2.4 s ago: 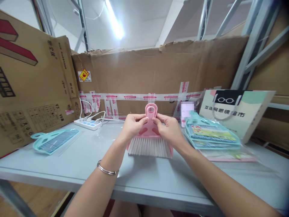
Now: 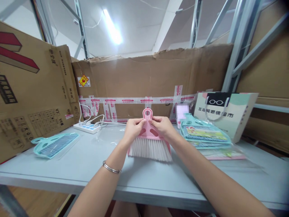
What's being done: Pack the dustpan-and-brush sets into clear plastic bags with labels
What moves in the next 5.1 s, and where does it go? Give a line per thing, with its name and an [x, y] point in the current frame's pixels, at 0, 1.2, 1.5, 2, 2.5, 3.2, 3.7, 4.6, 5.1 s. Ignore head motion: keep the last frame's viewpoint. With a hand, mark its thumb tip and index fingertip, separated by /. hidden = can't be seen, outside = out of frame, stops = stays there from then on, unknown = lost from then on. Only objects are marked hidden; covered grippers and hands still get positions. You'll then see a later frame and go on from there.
pink hand brush with white bristles: [149, 137] [154, 125] [146, 126] [143, 130] [145, 138] [149, 134] [148, 136] [134, 117] [136, 119]
pink dustpan: [149, 139] [150, 124] [146, 128] [151, 130] [155, 130] [153, 136] [150, 137] [136, 119] [137, 121]
left hand: [147, 120]/[149, 125] [152, 128]/[150, 118] [157, 133]/[156, 121] [155, 134]/[145, 124] [145, 123]/[145, 124] [149, 123]/[149, 116] [148, 120]/[149, 120] [127, 113]/[128, 114] [130, 114]/[129, 115]
right hand: [147, 120]/[149, 125] [163, 113]/[164, 116] [155, 115]/[157, 117] [156, 114]/[159, 117] [155, 115]/[156, 117] [149, 119]/[147, 116] [145, 121]/[144, 123] [155, 127]/[157, 126] [155, 141]/[158, 137]

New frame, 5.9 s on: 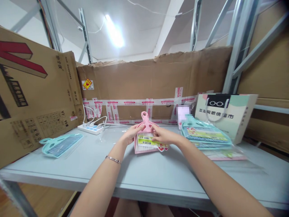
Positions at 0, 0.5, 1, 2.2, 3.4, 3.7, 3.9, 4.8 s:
pink hand brush with white bristles: [147, 131] [145, 128] [141, 121] [144, 118] [146, 120] [145, 120] [146, 120] [137, 129]
pink dustpan: [148, 134] [146, 131] [144, 123] [146, 120] [148, 122] [147, 122] [148, 122] [139, 131]
yellow-green paper label: [152, 142] [149, 136] [150, 127] [154, 124] [155, 125] [154, 123] [155, 124] [146, 131]
left hand: [147, 126]/[148, 128] [145, 126]/[144, 125] [138, 120]/[135, 120] [140, 118]/[136, 116] [147, 126]/[140, 120] [146, 126]/[140, 119] [147, 126]/[140, 120] [85, 139]/[84, 140]
right hand: [153, 140]/[152, 134] [151, 132]/[152, 132] [149, 125]/[151, 122] [151, 121]/[153, 121] [153, 122]/[156, 121] [153, 121]/[154, 121] [154, 122]/[156, 122] [145, 128]/[147, 127]

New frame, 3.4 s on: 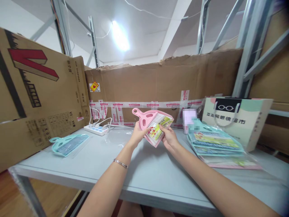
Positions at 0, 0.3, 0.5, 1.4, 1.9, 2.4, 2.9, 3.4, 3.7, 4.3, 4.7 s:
pink hand brush with white bristles: [151, 122] [151, 123] [151, 123] [142, 131] [157, 121] [159, 120] [158, 123] [158, 123] [158, 123] [152, 133] [146, 135]
pink dustpan: [154, 124] [153, 124] [153, 125] [144, 134] [159, 124] [161, 122] [160, 125] [160, 125] [160, 125] [154, 135] [149, 137]
yellow-green paper label: [160, 128] [160, 126] [161, 127] [151, 133] [165, 125] [168, 124] [167, 124] [167, 125] [167, 124] [161, 129] [154, 135]
clear plastic bag: [117, 139] [117, 139] [117, 139] [117, 139] [122, 138] [137, 139] [136, 137] [135, 137] [138, 138] [133, 131] [134, 131]
left hand: [152, 129]/[146, 122] [152, 128]/[145, 122] [152, 128]/[146, 122] [91, 139]/[90, 139] [122, 132]/[119, 132] [137, 138]/[134, 141] [143, 140]/[140, 138] [140, 139]/[137, 142] [142, 140]/[139, 142] [132, 131]/[133, 133] [141, 130]/[142, 133]
right hand: [158, 125]/[162, 124] [159, 124]/[160, 124] [159, 125]/[161, 125] [150, 130]/[152, 130] [164, 124]/[167, 124] [167, 123]/[170, 122] [166, 124]/[168, 122] [166, 124]/[167, 122] [166, 123]/[166, 122] [160, 129]/[161, 126] [154, 133]/[153, 130]

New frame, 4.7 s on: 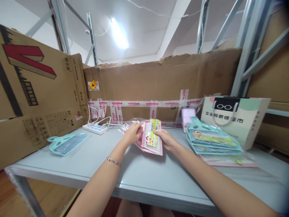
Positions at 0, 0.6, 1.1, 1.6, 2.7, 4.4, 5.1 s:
pink hand brush with white bristles: [145, 134] [147, 126] [150, 124] [149, 127] [149, 118] [145, 125] [143, 125]
pink dustpan: [148, 136] [149, 129] [151, 126] [150, 129] [149, 120] [146, 127] [144, 128]
yellow-green paper label: [154, 134] [156, 132] [159, 129] [152, 134] [149, 122] [146, 133] [146, 133]
clear plastic bag: [133, 130] [144, 123] [147, 123] [149, 127] [149, 122] [146, 130] [147, 136]
teal dustpan-and-brush set: [211, 134] [211, 134] [211, 134] [211, 134] [211, 134] [211, 134] [217, 136]
yellow-green paper label: [214, 139] [214, 139] [214, 139] [214, 139] [214, 139] [214, 139] [228, 144]
left hand: [141, 129]/[141, 132] [151, 134]/[151, 136] [153, 128]/[150, 125] [147, 133]/[146, 129] [137, 125]/[137, 116] [141, 127]/[140, 126] [139, 127]/[138, 126]
right hand: [153, 132]/[152, 129] [154, 129]/[156, 127] [158, 126]/[160, 125] [159, 127]/[160, 127] [159, 128]/[158, 125] [156, 129]/[156, 126] [184, 131]/[190, 127]

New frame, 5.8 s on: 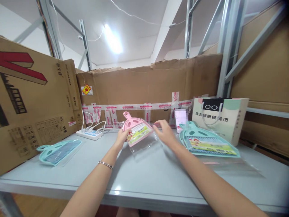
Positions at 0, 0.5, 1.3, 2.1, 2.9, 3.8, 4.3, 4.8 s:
pink hand brush with white bristles: [135, 128] [139, 128] [147, 127] [139, 133] [143, 139] [135, 139] [136, 148] [137, 149]
pink dustpan: [136, 130] [141, 130] [149, 128] [141, 133] [144, 141] [117, 130] [118, 141] [112, 141]
yellow-green paper label: [138, 134] [143, 134] [149, 133] [160, 138] stops
clear plastic bag: [139, 136] [141, 134] [113, 131] [112, 134] stops
left hand: [132, 129]/[131, 129] [136, 131]/[136, 128] [108, 130]/[99, 126] [133, 126]/[133, 121] [141, 139]/[144, 125] [113, 133]/[109, 132] [115, 139]/[122, 136] [200, 146]/[188, 139]
right hand: [156, 126]/[155, 126] [146, 133]/[147, 132] [155, 128]/[154, 125] [153, 127]/[155, 122] [143, 138]/[143, 134] [139, 144]/[133, 145] [141, 147]/[134, 148] [144, 141]/[142, 144]

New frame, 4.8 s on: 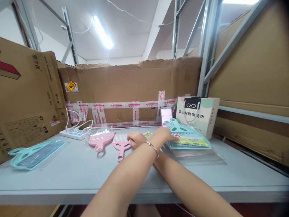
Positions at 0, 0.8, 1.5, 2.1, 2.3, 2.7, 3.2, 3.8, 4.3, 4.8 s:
teal dustpan-and-brush set: [185, 134] [146, 108] [133, 129] [135, 126] [134, 126] [130, 129] [135, 120] [121, 122] [124, 126] [147, 119]
yellow-green paper label: [190, 142] [147, 113] [124, 132] [126, 128] [126, 128] [122, 133] [132, 125] [123, 123] [130, 127] [141, 152]
clear plastic bag: [191, 143] [146, 112] [130, 130] [129, 127] [129, 127] [130, 129] [134, 124] [127, 124] [113, 129] hidden
left hand: [179, 141]/[170, 135] [133, 111]/[128, 108] [118, 122]/[120, 123] [120, 127]/[118, 127] [122, 126]/[123, 128] [124, 129]/[124, 127] [124, 128]/[123, 133] [113, 122]/[112, 122] [106, 120]/[109, 125] unknown
right hand: [130, 139]/[128, 142] [136, 131]/[135, 134] [145, 123]/[148, 122] [148, 123]/[150, 123] [148, 123]/[150, 122] [144, 120]/[145, 121] [139, 126]/[141, 123] [135, 124]/[137, 125] [136, 126]/[138, 128] [153, 119]/[154, 122]

